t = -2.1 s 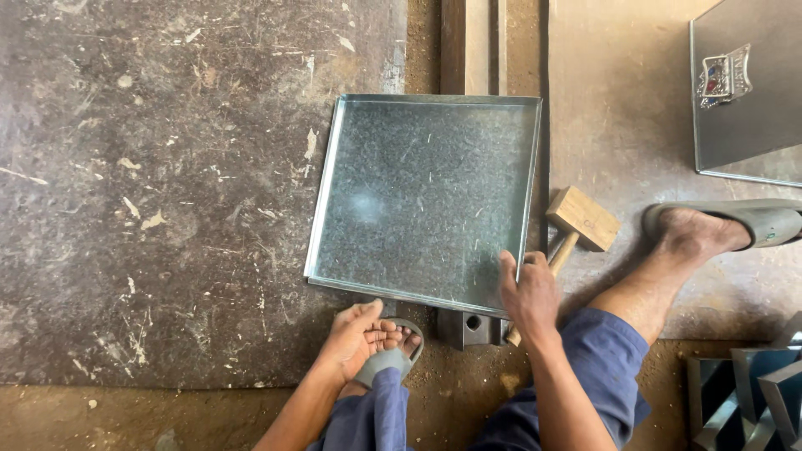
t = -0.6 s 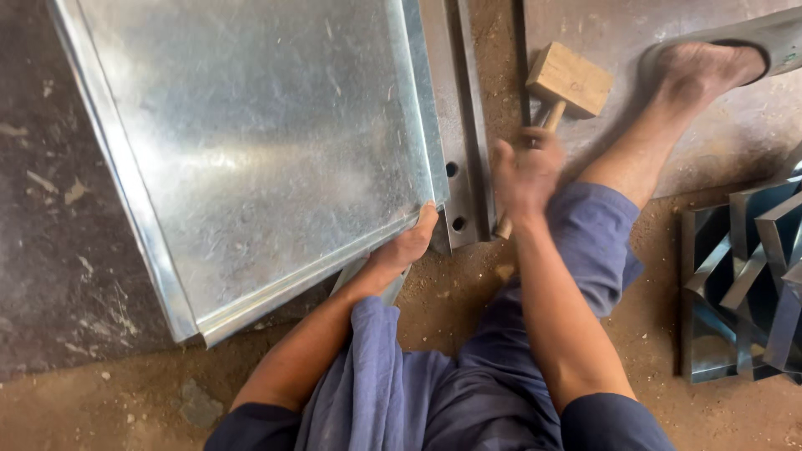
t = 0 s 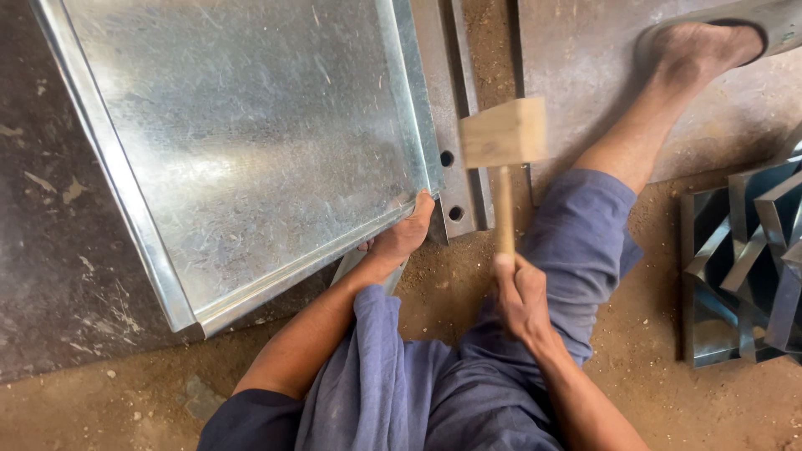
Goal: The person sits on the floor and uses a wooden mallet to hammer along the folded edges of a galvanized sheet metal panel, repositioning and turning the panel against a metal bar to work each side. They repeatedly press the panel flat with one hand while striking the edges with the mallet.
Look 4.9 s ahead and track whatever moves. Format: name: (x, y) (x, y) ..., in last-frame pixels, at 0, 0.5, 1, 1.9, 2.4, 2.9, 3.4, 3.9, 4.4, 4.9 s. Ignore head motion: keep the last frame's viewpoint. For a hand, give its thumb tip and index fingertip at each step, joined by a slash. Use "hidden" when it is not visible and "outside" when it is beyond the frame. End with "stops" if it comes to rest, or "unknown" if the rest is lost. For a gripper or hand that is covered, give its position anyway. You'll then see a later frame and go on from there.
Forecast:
square galvanized sheet metal panel: (251, 125) (264, 103) (257, 107) (305, 50) (316, 38) (280, 83) (272, 75) (269, 84) (268, 83) (275, 65)
wooden mallet: (504, 150) (625, 153) (526, 181) (468, 91) (456, 53) (461, 57) (464, 58) (457, 20) (464, 9) outside
left hand: (420, 199)/(422, 200) (421, 188)/(422, 192) (416, 190)/(417, 195) (436, 200)/(435, 200) (108, 84)/(120, 15) outside outside outside outside outside
right hand: (501, 257)/(497, 279) (515, 264)/(499, 278) (499, 261)/(490, 273) (456, 190)/(463, 213) (407, 139)/(423, 157) (416, 154)/(430, 179) (434, 155)/(444, 175) (459, 127)/(471, 156) (464, 119)/(472, 150) (460, 58)/(465, 98)

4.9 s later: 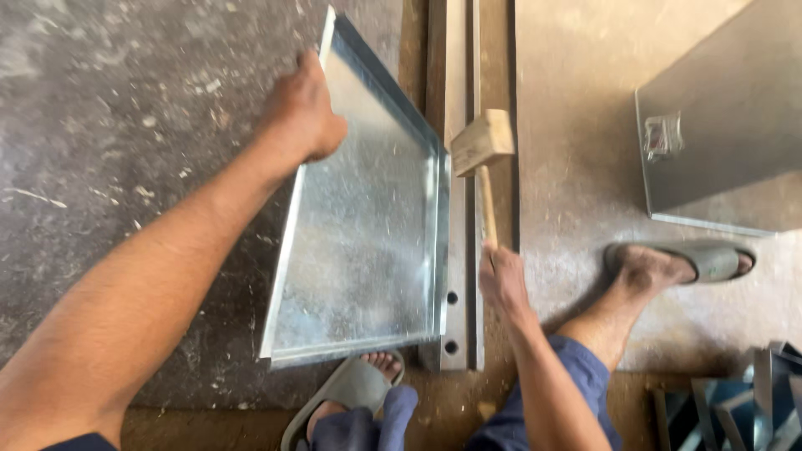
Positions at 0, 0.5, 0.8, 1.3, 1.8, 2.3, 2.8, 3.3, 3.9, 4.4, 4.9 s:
square galvanized sheet metal panel: (363, 213) (360, 212) (358, 209) (344, 222) (344, 225) (339, 224) (335, 220) (338, 218) (337, 221) stops
wooden mallet: (484, 157) (511, 220) (593, 207) (546, 173) (501, 159) (486, 177) (485, 244) (485, 221) (541, 270) (506, 291) (478, 324)
left hand: (325, 118)/(295, 54) (313, 122)/(285, 67) (302, 122)/(281, 76) (294, 137)/(268, 93) (281, 137)/(253, 78) (288, 145)/(270, 104) (285, 211)/(279, 180) (272, 214)/(254, 168) (275, 227)/(261, 192) (271, 233)/(267, 191) (268, 234)/(262, 196)
right hand: (483, 238)/(482, 265) (484, 306)/(482, 319) (520, 311)/(501, 331) (490, 248)/(481, 266) (485, 229)/(473, 256) (485, 235)/(484, 272) (435, 314)/(456, 339) (479, 306)/(474, 329) (488, 341)/(483, 358) (488, 386)/(479, 408) (475, 422)/(467, 440)

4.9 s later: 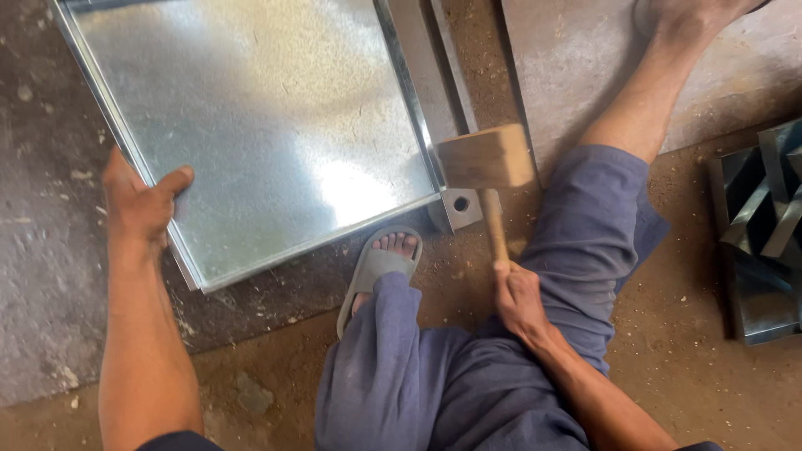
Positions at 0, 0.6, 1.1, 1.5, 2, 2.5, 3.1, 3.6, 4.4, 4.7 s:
square galvanized sheet metal panel: (257, 119) (268, 127) (275, 120) (281, 110) (271, 119) (274, 118) (276, 122) (268, 119) (277, 115) (260, 117)
wooden mallet: (484, 169) (501, 85) (450, 31) outside outside outside outside (457, 28) (492, 123) (481, 147)
left hand: (191, 172)/(156, 129) (189, 162)/(156, 124) (192, 159)/(163, 126) (184, 152)/(140, 113) (188, 157)/(155, 123) (186, 159)/(158, 128) (186, 159)/(158, 127) (191, 161)/(164, 128) (197, 163)/(170, 135) (191, 162)/(161, 127)
right hand: (506, 269)/(502, 287) (505, 199)/(495, 228) (471, 153)/(473, 165) (479, 109)/(478, 146) (458, 62)/(466, 102) (458, 40)/(458, 91) (455, 46)/(457, 97) (483, 141)/(486, 174) (499, 221)/(502, 248) (505, 243)/(510, 271)

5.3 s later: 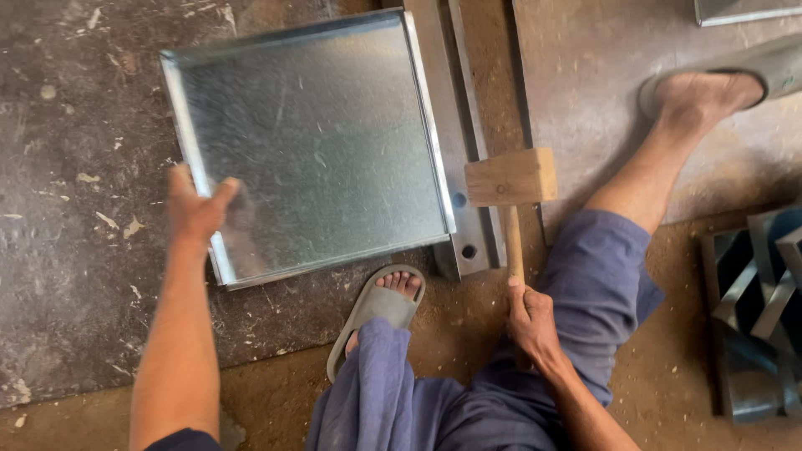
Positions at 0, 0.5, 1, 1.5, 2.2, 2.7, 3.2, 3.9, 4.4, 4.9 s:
square galvanized sheet metal panel: (311, 148) (323, 151) (319, 158) (321, 158) (318, 158) (323, 154) (327, 178) stops
wooden mallet: (510, 190) (498, 197) (606, 262) (534, 249) (495, 231) (513, 191) (503, 44) (502, 29) (538, 26) (539, 6)
left hand: (239, 180)/(192, 156) (439, 150)/(409, 110) (436, 147)/(441, 138) (436, 145)/(439, 140) (436, 144)/(438, 141) (433, 119)/(408, 82) (438, 148)/(414, 114) (439, 145)/(414, 110) (439, 145)/(416, 113) (443, 145)/(419, 120)
right hand: (511, 282)/(512, 310) (499, 284)/(497, 310) (530, 333)/(512, 343) (516, 327)/(505, 340) (522, 319)/(512, 344) (515, 265)/(512, 297) (501, 162)/(490, 191) (497, 135)/(485, 167) (508, 126)/(494, 151) (523, 147)/(505, 182)

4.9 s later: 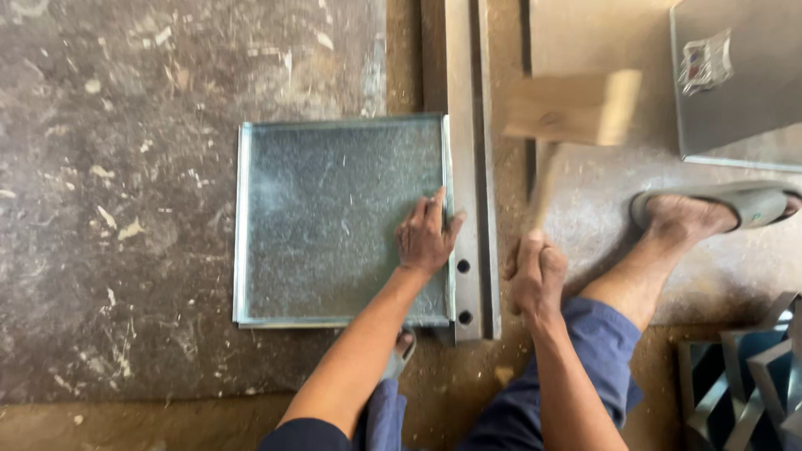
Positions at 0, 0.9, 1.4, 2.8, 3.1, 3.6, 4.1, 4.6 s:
wooden mallet: (566, 120) (534, 238) (536, 303) (602, 281) (625, 262) (573, 214) (494, 189) (579, 168)
left hand: (460, 216)/(441, 188) (427, 216)/(421, 182) (427, 217)/(421, 182) (431, 214)/(423, 181) (431, 214)/(424, 181) (429, 219)/(424, 183) (427, 217)/(422, 181) (428, 213)/(423, 178)
right hand: (536, 232)/(514, 260) (512, 340)/(498, 363) (502, 388)/(492, 405) (541, 347)/(518, 360) (550, 329)/(529, 334) (528, 296)/(518, 312) (496, 264)/(490, 294) (531, 233)/(511, 248)

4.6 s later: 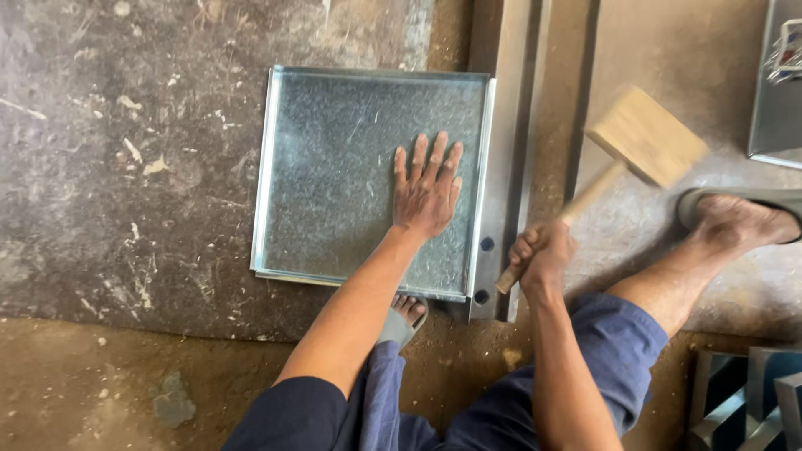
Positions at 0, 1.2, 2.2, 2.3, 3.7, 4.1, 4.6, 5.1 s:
square galvanized sheet metal panel: (372, 183) (454, 148) (432, 152) (416, 153) (354, 177) (350, 177) (336, 172) (356, 165)
wooden mallet: (637, 148) (594, 226) (594, 226) (594, 226) (594, 226) (595, 241) (542, 293) (700, 372)
left hand: (459, 180)/(459, 142) (460, 246)/(507, 220) (357, 235)/(364, 231) (360, 232)/(364, 225) (464, 279)/(465, 274) (464, 277)/(462, 281) (461, 280)/(460, 278) (460, 270)/(456, 275)
right hand: (567, 215)/(543, 227) (552, 233)/(542, 235) (516, 222)/(518, 244) (517, 228)/(515, 247) (549, 247)/(568, 258) (566, 281)/(547, 308) (511, 382)/(494, 397) (545, 368)/(525, 356)

